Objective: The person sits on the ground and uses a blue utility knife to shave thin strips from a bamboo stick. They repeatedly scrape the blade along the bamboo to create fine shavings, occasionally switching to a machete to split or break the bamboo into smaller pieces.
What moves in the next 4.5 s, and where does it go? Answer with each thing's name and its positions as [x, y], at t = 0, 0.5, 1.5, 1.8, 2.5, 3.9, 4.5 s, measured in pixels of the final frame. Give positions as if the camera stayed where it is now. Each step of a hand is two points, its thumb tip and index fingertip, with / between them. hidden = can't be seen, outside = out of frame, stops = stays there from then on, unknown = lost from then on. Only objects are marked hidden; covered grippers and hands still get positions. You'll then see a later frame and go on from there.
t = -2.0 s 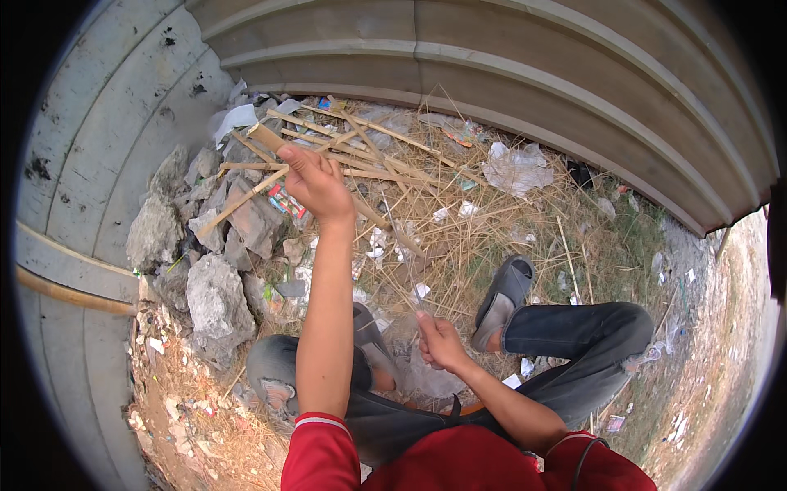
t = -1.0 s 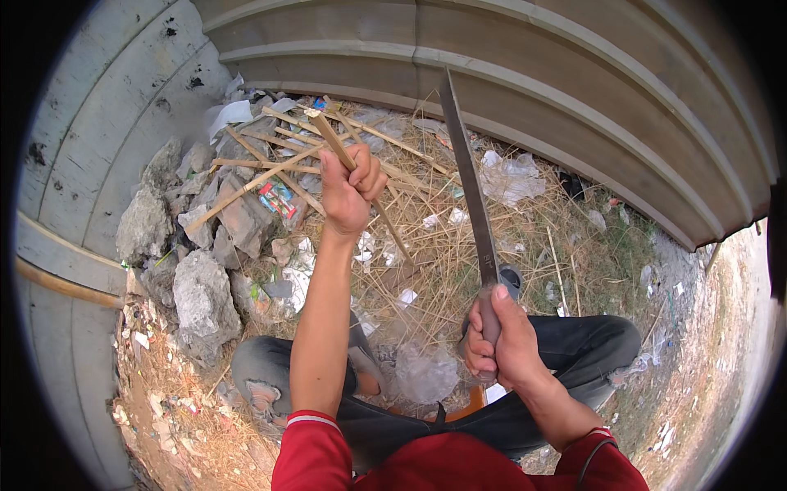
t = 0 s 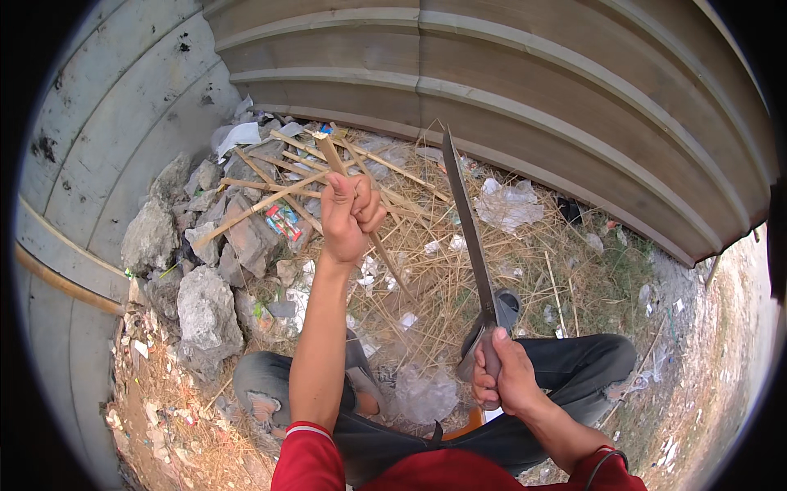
bamboo stick: [366, 221] [379, 212] [379, 219] [367, 225] [332, 228] [339, 316] [350, 309]
machete: [475, 255] [462, 252] [404, 298] [408, 311] [483, 220] hidden hidden
blue utility knife: hidden hidden hidden hidden hidden [550, 352] [518, 236]
left hand: [325, 170]/[353, 209] [346, 180]/[370, 222] [332, 172]/[359, 210] [315, 175]/[346, 208] [270, 181]/[304, 203] [315, 313]/[336, 312] [304, 393]/[298, 362]
right hand: [499, 325]/[478, 362] [483, 354]/[465, 383] [415, 349]/[415, 367] [412, 351]/[410, 373] [509, 308]/[515, 328] [544, 362]/[551, 359] [484, 241]/[488, 244]

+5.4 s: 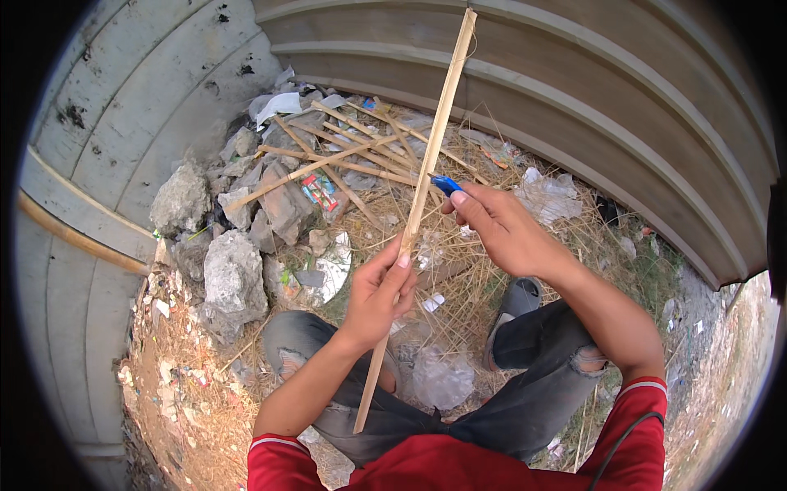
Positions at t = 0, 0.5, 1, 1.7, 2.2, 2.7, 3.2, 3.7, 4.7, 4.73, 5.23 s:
bamboo stick: [413, 223] [414, 217] [407, 235] [407, 286] [403, 253] [426, 289] [431, 292] [430, 294] [405, 268] [404, 269] [440, 291]
blue utility knife: [451, 189] [435, 228] [431, 243] [564, 152] [431, 257] [512, 166] [563, 152] [559, 142] [522, 156] [514, 161] [552, 131]
left hand: [406, 260]/[416, 230] [405, 260]/[414, 232] [401, 265]/[411, 241] [391, 332]/[400, 309] [393, 278]/[403, 256] [407, 314]/[425, 302] [391, 338]/[408, 320] [401, 335]/[415, 317] [371, 327]/[390, 312] [371, 327]/[390, 312] [387, 347]/[402, 330]
right hand: [450, 203]/[461, 214] [434, 245]/[451, 231] [425, 253]/[452, 252] [562, 147]/[573, 176] [423, 265]/[446, 269] [510, 155]/[529, 179] [548, 134]/[539, 154] [537, 144]/[537, 153] [508, 156]/[522, 177] [502, 162]/[518, 182] [549, 129]/[562, 160]

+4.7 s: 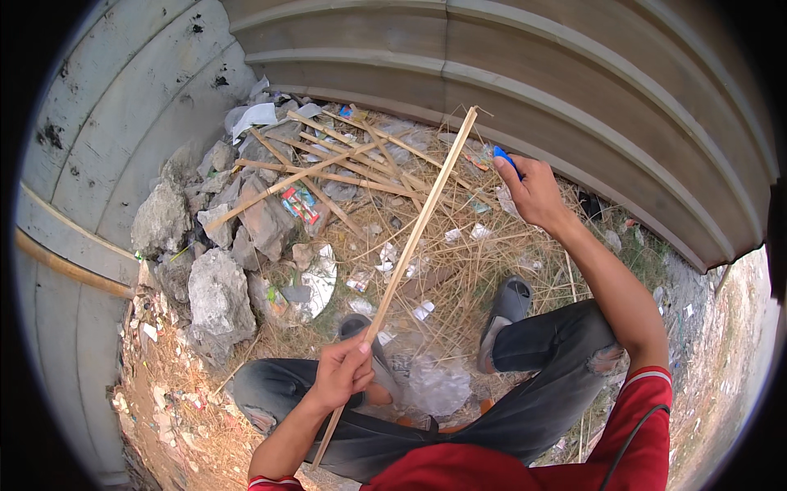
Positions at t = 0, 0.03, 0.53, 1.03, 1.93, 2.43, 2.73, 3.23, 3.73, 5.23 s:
bamboo stick: [395, 282] [394, 283] [431, 302] [416, 288] [404, 285] [412, 306] [421, 319] [383, 276] [389, 291] [407, 300]
blue utility knife: [507, 161] [500, 166] [535, 132] [522, 149] [463, 180] [496, 163] [560, 148] [432, 244] [435, 206] [470, 173]
left hand: [366, 345]/[383, 327] [366, 345]/[383, 327] [384, 363]/[396, 344] [383, 351]/[393, 328] [403, 321]/[397, 296] [405, 340]/[400, 316] [398, 362]/[398, 336] [375, 317]/[382, 291] [386, 321]/[391, 296] [397, 330]/[407, 309]
right hand: [493, 162]/[508, 181] [487, 169]/[503, 187] [532, 131]/[545, 161] [512, 145]/[523, 177] [450, 188]/[474, 203] [484, 165]/[504, 179] [547, 144]/[560, 170] [419, 255]/[449, 260] [425, 213]/[452, 222] [458, 177]/[483, 187]

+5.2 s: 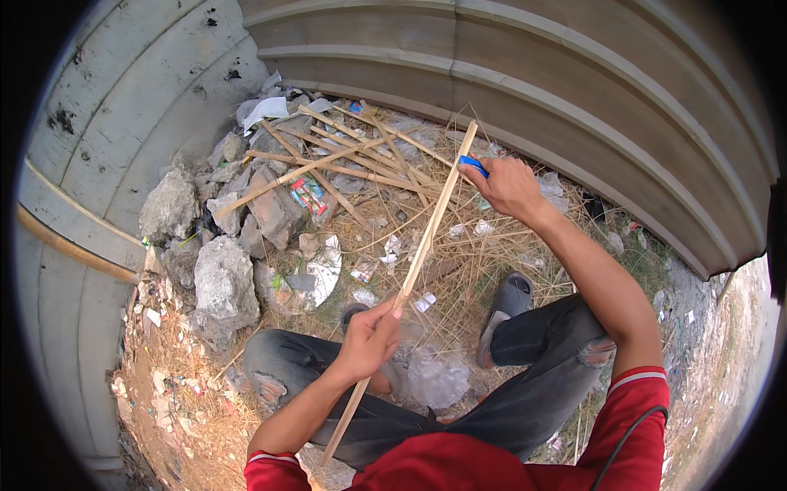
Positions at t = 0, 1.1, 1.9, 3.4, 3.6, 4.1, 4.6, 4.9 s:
bamboo stick: [408, 285] [371, 277] [380, 244] [366, 278] [393, 255] [386, 264] [377, 245] [375, 249]
blue utility knife: [475, 166] [480, 138] [413, 236] [440, 214] [438, 222] [428, 213] [403, 270] [398, 260]
left hand: [397, 313]/[408, 294] [363, 311]/[373, 289] [373, 280]/[380, 255] [389, 391]/[387, 363] [386, 383]/[362, 336] [383, 289]/[385, 264] [373, 267]/[374, 244] [389, 274]/[384, 256]
right hand: [463, 169]/[486, 180] [459, 144]/[478, 165] [395, 276]/[408, 254] [455, 201]/[441, 195] [448, 209]/[436, 202] [434, 216]/[432, 193] [407, 281]/[415, 273] [403, 268]/[414, 262]

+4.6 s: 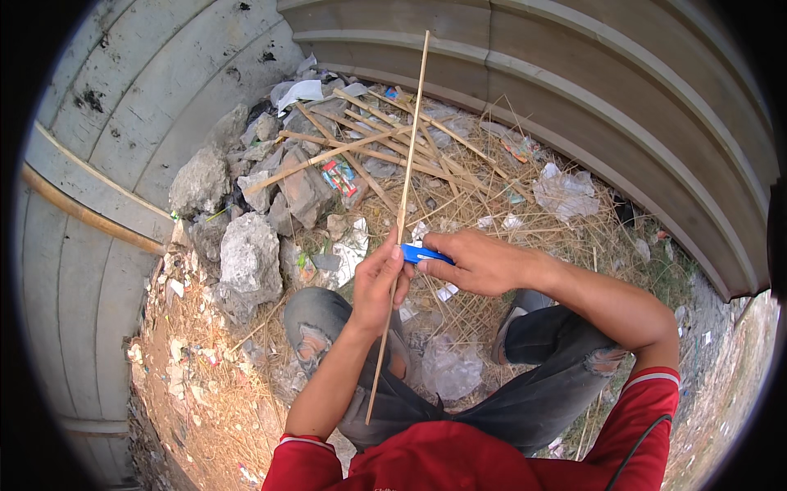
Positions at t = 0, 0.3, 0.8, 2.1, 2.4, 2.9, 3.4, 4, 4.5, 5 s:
bamboo stick: [401, 228] [399, 233] [398, 238] [452, 289] [405, 255] [401, 253] [450, 286] [423, 260] [391, 272] [411, 272]
blue utility knife: [424, 255] [421, 245] [419, 253] [598, 125] [533, 139] [429, 233] [570, 122] [452, 179] [415, 272] [527, 145]
left hand: [394, 250]/[398, 228] [411, 258]/[408, 240] [408, 255]/[405, 238] [417, 335]/[418, 313] [403, 297]/[397, 268] [408, 282]/[402, 255] [422, 333]/[422, 303] [428, 297]/[416, 258] [403, 283]/[393, 252] [411, 312]/[406, 279]
right hand: [427, 266]/[436, 260] [424, 253]/[437, 248] [421, 264]/[440, 257] [584, 120]/[588, 142] [528, 147]/[543, 169] [423, 244]/[450, 242] [552, 123]/[560, 140] [430, 201]/[444, 208] [411, 280]/[436, 274] [522, 148]/[539, 172]

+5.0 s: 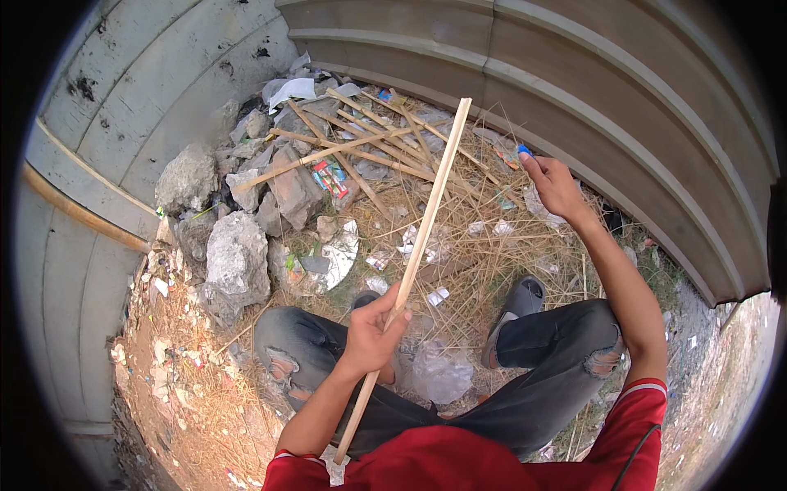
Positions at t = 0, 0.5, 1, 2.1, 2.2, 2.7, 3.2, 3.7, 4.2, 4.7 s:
bamboo stick: [408, 277] [392, 280] [415, 278] [416, 293] [419, 302] [404, 273] [396, 281] [406, 285] [413, 302] [401, 279]
blue utility knife: [525, 153] [420, 262] [541, 147] [483, 162] [490, 165] [487, 168] [417, 280] [433, 265] [486, 172] [521, 148]
left hand: [408, 318]/[403, 285] [401, 297]/[393, 267] [410, 322]/[408, 288] [409, 315]/[417, 284] [420, 321]/[426, 289] [400, 296]/[415, 274] [386, 282]/[409, 265] [398, 300]/[418, 284] [410, 312]/[423, 295] [394, 313]/[398, 285]
right hand: [521, 156]/[535, 181] [416, 266]/[443, 265] [539, 148]/[553, 178] [466, 170]/[489, 190] [486, 159]/[507, 182] [481, 179]/[506, 202] [410, 290]/[443, 283] [429, 265]/[460, 267] [477, 176]/[503, 195] [516, 156]/[524, 184]

